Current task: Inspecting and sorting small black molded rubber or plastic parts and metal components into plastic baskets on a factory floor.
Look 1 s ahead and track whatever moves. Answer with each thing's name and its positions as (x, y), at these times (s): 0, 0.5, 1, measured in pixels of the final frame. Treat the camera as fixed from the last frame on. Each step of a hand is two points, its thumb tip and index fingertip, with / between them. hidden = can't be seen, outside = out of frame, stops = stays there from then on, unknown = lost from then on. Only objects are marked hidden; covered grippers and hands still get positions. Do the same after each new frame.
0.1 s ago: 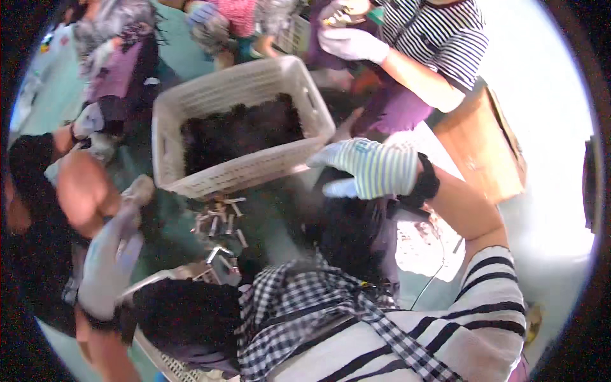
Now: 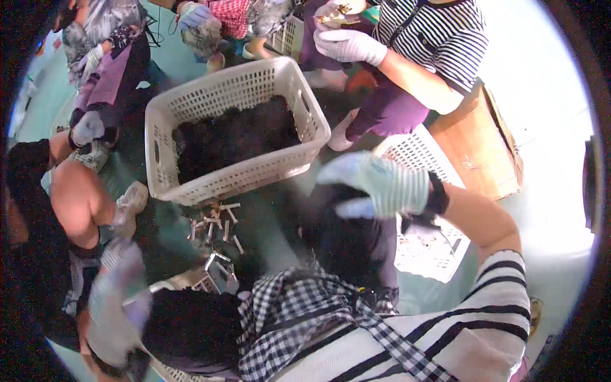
left hand: (138, 282)/(133, 251) (215, 207)/(228, 179) (195, 306)/(187, 278)
right hand: (344, 209)/(326, 176) (362, 205)/(352, 188) (362, 203)/(353, 188)

